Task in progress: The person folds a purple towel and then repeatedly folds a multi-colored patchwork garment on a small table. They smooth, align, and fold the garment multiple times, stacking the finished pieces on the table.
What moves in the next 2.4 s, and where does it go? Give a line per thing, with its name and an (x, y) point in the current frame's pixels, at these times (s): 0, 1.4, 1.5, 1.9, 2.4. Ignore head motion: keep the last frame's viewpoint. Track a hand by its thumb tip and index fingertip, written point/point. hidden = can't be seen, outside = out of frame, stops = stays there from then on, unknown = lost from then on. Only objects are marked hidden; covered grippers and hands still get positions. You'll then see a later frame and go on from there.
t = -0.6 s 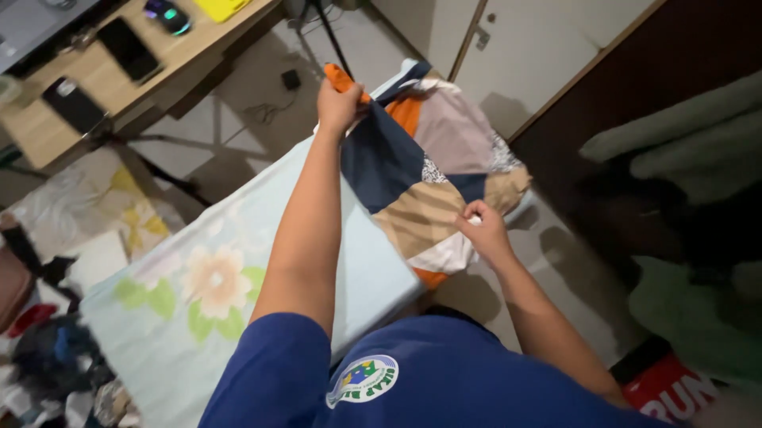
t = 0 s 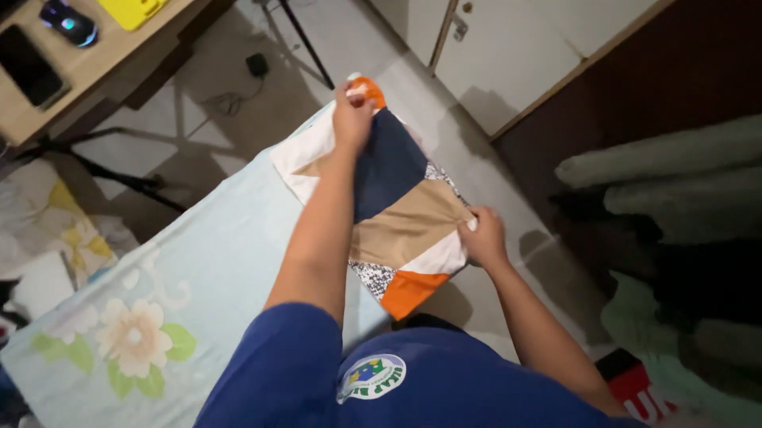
multi-colored patchwork garment: (393, 196) (348, 214) (310, 251) (144, 278) (194, 258)
left hand: (370, 102)/(353, 87) (274, 229)/(295, 223) (230, 269)/(252, 265) (70, 312)/(77, 290) (168, 298)/(189, 290)
right hand: (461, 222)/(470, 209) (398, 171)/(379, 160) (364, 204)/(340, 190) (182, 233)/(171, 223) (238, 258)/(242, 235)

